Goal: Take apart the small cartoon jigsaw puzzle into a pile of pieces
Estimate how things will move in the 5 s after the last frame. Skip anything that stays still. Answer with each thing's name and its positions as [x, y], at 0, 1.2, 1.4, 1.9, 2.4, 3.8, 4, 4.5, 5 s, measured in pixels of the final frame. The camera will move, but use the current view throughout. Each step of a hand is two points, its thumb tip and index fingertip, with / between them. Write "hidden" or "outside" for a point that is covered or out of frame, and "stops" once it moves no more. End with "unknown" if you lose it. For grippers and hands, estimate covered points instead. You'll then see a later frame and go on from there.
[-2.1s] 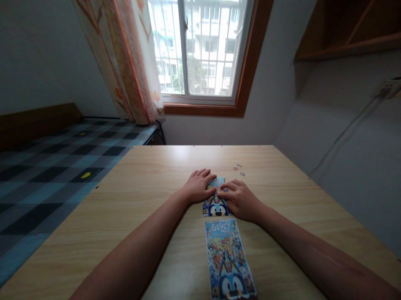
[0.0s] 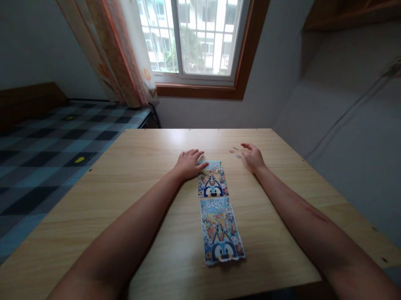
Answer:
small jigsaw piece: [232, 151] [232, 151] [232, 151] [232, 151] [231, 158] [220, 165] [208, 172] [206, 173] [203, 179]
left hand: [207, 164]/[203, 153] [197, 151]/[198, 149] [196, 151]/[198, 150] [197, 152]/[197, 150] [199, 153]/[200, 151] [199, 153]/[199, 152] [199, 154]/[199, 151] [199, 154]/[199, 152] [208, 167]/[204, 154]
right hand: [243, 152]/[241, 145] [241, 157]/[236, 151] [240, 156]/[236, 150] [233, 157]/[232, 150] [233, 160]/[232, 157] [220, 165]/[221, 165] [209, 174]/[208, 173] [208, 175]/[207, 174] [210, 183]/[205, 183]

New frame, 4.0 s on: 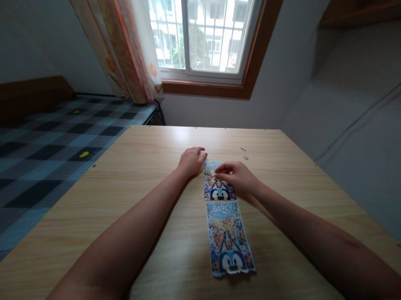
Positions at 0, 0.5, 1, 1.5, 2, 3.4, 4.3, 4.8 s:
small jigsaw piece: [216, 173] [214, 174] [211, 180] [213, 179] [211, 180] hidden hidden hidden
small jigsaw piece: [243, 149] [243, 149] [243, 149] [243, 149] [243, 149] [243, 148] [250, 156] [249, 156]
left hand: [206, 153]/[205, 150] [206, 154]/[206, 151] [214, 167]/[210, 154] [214, 167]/[211, 154] [214, 167]/[210, 154] [204, 156]/[207, 152] stops
right hand: [216, 176]/[215, 174] [215, 176]/[213, 175] [216, 185]/[211, 184] [214, 181]/[213, 177] [212, 182]/[213, 183] [245, 154]/[244, 149] [257, 154]/[254, 153] [258, 158]/[252, 156]

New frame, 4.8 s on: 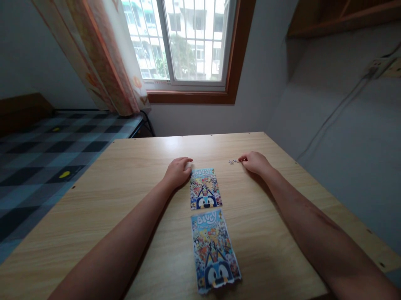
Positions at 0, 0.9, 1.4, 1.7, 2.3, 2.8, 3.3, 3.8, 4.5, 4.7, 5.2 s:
small jigsaw piece: [236, 161] [239, 165] [237, 166] [237, 165] [220, 175] [214, 178] [210, 180] [210, 182] [210, 182] [210, 182] hidden
left hand: [189, 168]/[193, 162] [189, 168]/[193, 162] [189, 168]/[193, 163] [189, 168]/[193, 163] [201, 175]/[204, 165] [201, 174]/[204, 167] [203, 181]/[207, 170] [204, 181]/[206, 170] [204, 181]/[206, 170] [204, 181]/[206, 170] [205, 175]/[204, 165]
right hand: [244, 162]/[238, 160] [242, 165]/[242, 165] [241, 166]/[239, 166] [241, 166]/[240, 167] [223, 176]/[223, 176] [215, 180]/[213, 179] [212, 182]/[209, 183] [211, 182]/[211, 184] [211, 181]/[212, 183] [211, 181]/[213, 182] [235, 154]/[233, 151]

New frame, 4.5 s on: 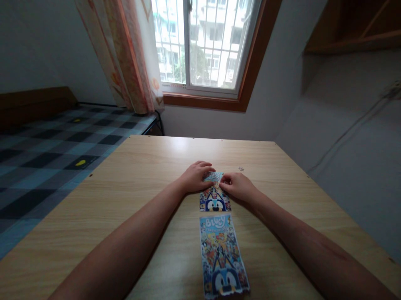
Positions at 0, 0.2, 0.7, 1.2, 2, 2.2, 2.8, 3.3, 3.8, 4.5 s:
small jigsaw piece: [241, 169] [241, 169] [241, 169] [241, 167] [242, 170] [242, 170] [230, 179] [225, 183] stops
left hand: [213, 183]/[216, 173] [213, 183]/[216, 172] [215, 177]/[215, 168] [218, 184]/[214, 167] [210, 166]/[209, 162] [210, 165]/[210, 162] [210, 167]/[210, 163] [210, 171]/[211, 168] [213, 177]/[216, 172] [224, 186]/[221, 184]
right hand: [220, 184]/[221, 186] [220, 184]/[222, 186] [246, 160]/[244, 156] [243, 168]/[239, 165] [245, 171]/[240, 170] [245, 173]/[241, 170] [233, 181]/[232, 178] [226, 185]/[225, 180] [225, 187]/[224, 182] [224, 184]/[225, 182]

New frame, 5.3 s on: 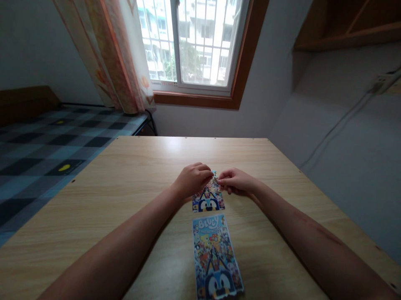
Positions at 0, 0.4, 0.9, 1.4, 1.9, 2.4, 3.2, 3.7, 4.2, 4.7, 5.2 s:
small cartoon jigsaw puzzle: [208, 193] [208, 193] [208, 193] [208, 193] [208, 193] [208, 193] [208, 193] [208, 193] [208, 193] [209, 191] [267, 173]
small jigsaw piece: [216, 179] [216, 176] [215, 176] [213, 175] [214, 181] [212, 188] [212, 182] hidden hidden hidden hidden
left hand: [212, 177]/[213, 178] [212, 179]/[213, 177] [213, 179]/[212, 177] [211, 180]/[210, 178] [208, 181]/[209, 173] [207, 183]/[208, 172] [208, 182]/[209, 171] [217, 186]/[214, 171] [203, 165]/[202, 159] [180, 153]/[184, 151] [181, 152]/[185, 150]
right hand: [216, 183]/[219, 185] [217, 181]/[220, 182] [215, 181]/[220, 184] [217, 180]/[215, 177] [217, 185]/[213, 185] [214, 191]/[211, 193] [217, 186]/[212, 186] [231, 167]/[225, 163] [223, 169]/[220, 164] [223, 208]/[215, 196] [276, 186]/[271, 178]

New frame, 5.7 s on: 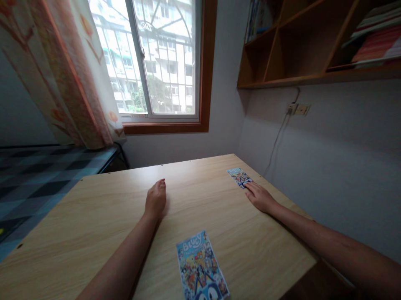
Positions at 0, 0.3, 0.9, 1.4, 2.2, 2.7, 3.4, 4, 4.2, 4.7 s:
small cartoon jigsaw puzzle: [241, 178] [237, 168] stops
Bluey picture sheet with torn edge: [200, 268] [200, 268] [200, 268] [200, 268] [200, 268] [211, 250] [253, 181] stops
left hand: [162, 183]/[166, 180] [164, 182]/[166, 180] [165, 183]/[167, 181] [165, 183]/[167, 180] [165, 183]/[168, 181] [165, 184]/[168, 181] [166, 185]/[171, 184] [173, 189]/[174, 190] [174, 191]/[175, 190] [174, 192]/[170, 186]
right hand: [246, 192]/[243, 184] [240, 181]/[239, 173] [238, 176]/[241, 168] [239, 177]/[241, 169] [241, 293]/[219, 250] [237, 282]/[223, 265] [262, 187]/[255, 183] [243, 205]/[238, 189] [225, 217]/[219, 199] [194, 191]/[195, 181]

